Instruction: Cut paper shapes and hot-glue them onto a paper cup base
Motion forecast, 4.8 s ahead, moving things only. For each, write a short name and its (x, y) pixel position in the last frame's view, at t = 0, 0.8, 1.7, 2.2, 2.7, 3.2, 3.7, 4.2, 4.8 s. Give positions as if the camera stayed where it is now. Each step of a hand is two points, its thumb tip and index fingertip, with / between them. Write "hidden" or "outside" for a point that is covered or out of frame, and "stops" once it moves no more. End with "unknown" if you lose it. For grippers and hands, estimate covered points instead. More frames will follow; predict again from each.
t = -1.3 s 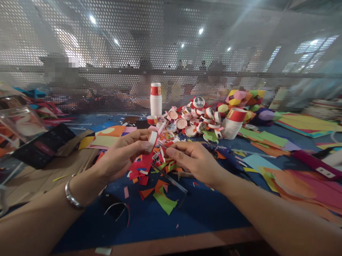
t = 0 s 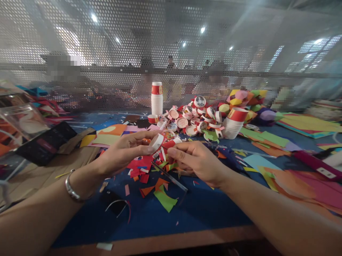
red and white paper cup base: (156, 143) (155, 145) (155, 146) (155, 148) (161, 164) (157, 165) (160, 163) (156, 152) (159, 157)
small metal scissors: hidden (162, 151) (163, 151) (169, 145) (173, 149) (172, 148) (178, 145) (171, 146) (170, 152)
left hand: (158, 148)/(165, 134) (158, 154)/(158, 137) (159, 156)/(158, 137) (156, 144)/(159, 143) (170, 163)/(168, 169) (164, 160)/(164, 164) (167, 160)/(169, 161) (160, 150)/(163, 154) (161, 158)/(166, 156)
right hand: (167, 150)/(172, 163) (167, 151)/(173, 164) (166, 154)/(175, 167) (166, 152)/(172, 157) (167, 159)/(167, 156) (163, 158)/(168, 159) (166, 154)/(170, 156) (168, 155)/(169, 149) (167, 159)/(173, 164)

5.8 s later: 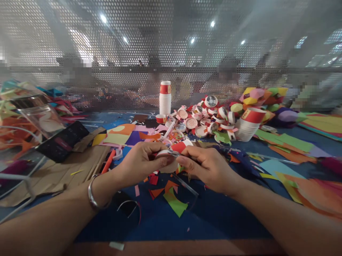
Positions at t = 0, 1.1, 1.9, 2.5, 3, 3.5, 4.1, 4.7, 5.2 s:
red and white paper cup base: (167, 161) (166, 158) (170, 158) (169, 158) (171, 157) (173, 154) (176, 154) (178, 162) (175, 166)
small metal scissors: (177, 154) (177, 144) (183, 151) (183, 151) (183, 149) (186, 147) (193, 146) hidden hidden
left hand: (172, 158)/(168, 164) (172, 149)/(169, 152) (175, 150)/(172, 147) (171, 150)/(169, 150) (171, 149)/(168, 149) (169, 148)/(167, 149) (168, 150)/(167, 151) (172, 164)/(171, 161) (168, 170)/(168, 166)
right hand: (178, 159)/(187, 169) (178, 150)/(182, 159) (173, 158)/(175, 158) (172, 161)/(176, 159) (174, 159)/(178, 156) (178, 156)/(180, 152) (181, 151)/(183, 151) (181, 153)/(180, 152) (178, 161)/(179, 155)

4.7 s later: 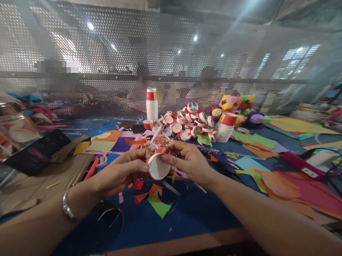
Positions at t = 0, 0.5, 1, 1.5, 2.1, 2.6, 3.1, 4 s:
red and white paper cup base: (159, 166) (157, 170) (153, 157) (156, 158) (158, 158) (152, 153) (147, 149) (149, 154)
left hand: (153, 168)/(152, 166) (149, 174)/(149, 170) (155, 167)/(153, 163) (157, 167)/(148, 159) (159, 162)/(162, 151) (148, 154)/(155, 140) (143, 147)/(149, 138) (152, 147)/(154, 154)
right hand: (161, 158)/(162, 156) (159, 164)/(161, 159) (163, 155)/(165, 153) (158, 161)/(160, 161) (158, 165)/(159, 165) (166, 150)/(168, 163) (162, 152)/(170, 162) (159, 161)/(170, 174)

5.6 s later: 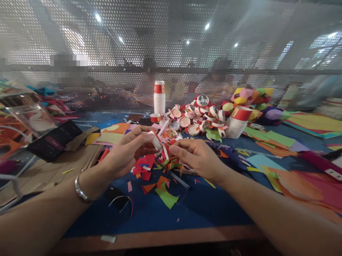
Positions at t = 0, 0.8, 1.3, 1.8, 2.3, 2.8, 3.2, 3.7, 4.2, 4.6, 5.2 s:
red and white paper cup base: (156, 142) (163, 146) (164, 149) (162, 153) (164, 155) (156, 146) (159, 148) stops
small metal scissors: hidden (176, 140) (178, 144) (178, 146) (177, 147) (174, 144) stops
left hand: (154, 134)/(157, 131) (161, 140)/(162, 137) (165, 143)/(164, 143) (171, 157)/(164, 151) (173, 154)/(172, 156) (160, 143)/(161, 146) (163, 147)/(164, 150) (162, 146)/(164, 150) (164, 145)/(164, 152) stops
right hand: (168, 146)/(172, 158) (172, 145)/(175, 150) (170, 151)/(171, 150) (172, 153)/(176, 153) (171, 156)/(174, 152) (171, 154)/(173, 143) (168, 156)/(171, 150) (170, 154)/(172, 149) (171, 152)/(172, 151) (171, 153)/(175, 154) (172, 151)/(176, 157)

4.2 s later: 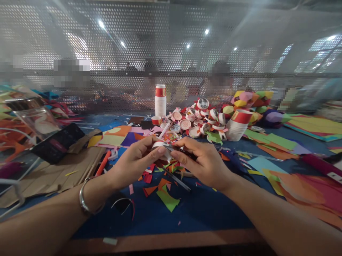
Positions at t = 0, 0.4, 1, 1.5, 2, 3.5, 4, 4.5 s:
red and white paper cup base: (162, 151) (162, 151) (162, 152) (163, 153) (168, 159) (174, 152) stops
small metal scissors: (176, 148) (176, 149) (176, 148) (179, 142) (180, 145) (185, 139) stops
left hand: (166, 148)/(166, 155) (167, 149)/(167, 156) (165, 150)/(168, 154) (165, 157)/(166, 153) (170, 174)/(169, 159) unknown
right hand: (172, 155)/(173, 154) (172, 156)/(176, 157) (173, 154)/(177, 159) (175, 144)/(176, 148) (172, 147)/(173, 148) (176, 143)/(180, 144) stops

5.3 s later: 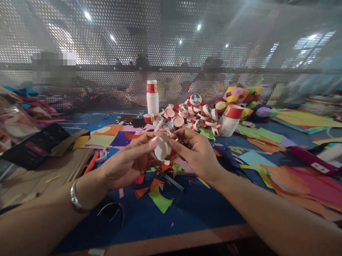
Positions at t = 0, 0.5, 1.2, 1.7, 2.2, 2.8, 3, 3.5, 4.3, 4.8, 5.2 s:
red and white paper cup base: (161, 147) (155, 140) (153, 139) (154, 139) (155, 139) (152, 136) (153, 138) (156, 141) stops
small metal scissors: (174, 135) (172, 135) (163, 149) (164, 148) (165, 148) (166, 142) (166, 144) (167, 146) stops
left hand: (158, 143)/(165, 136) (159, 150)/(157, 131) (159, 149)/(157, 128) (159, 151)/(158, 129) (159, 151)/(160, 128) (157, 147)/(156, 125) (157, 150)/(157, 127) (160, 154)/(161, 131) (160, 154)/(161, 130) (159, 153)/(160, 130) (158, 151)/(158, 131)
right hand: (168, 142)/(171, 140) (169, 140)/(168, 143) (160, 153)/(162, 156) (161, 153)/(164, 158) (161, 152)/(164, 158) (164, 147)/(164, 151) (163, 149)/(162, 153) (162, 150)/(163, 155) (162, 152)/(164, 159) (161, 153)/(161, 156) (162, 151)/(163, 156)

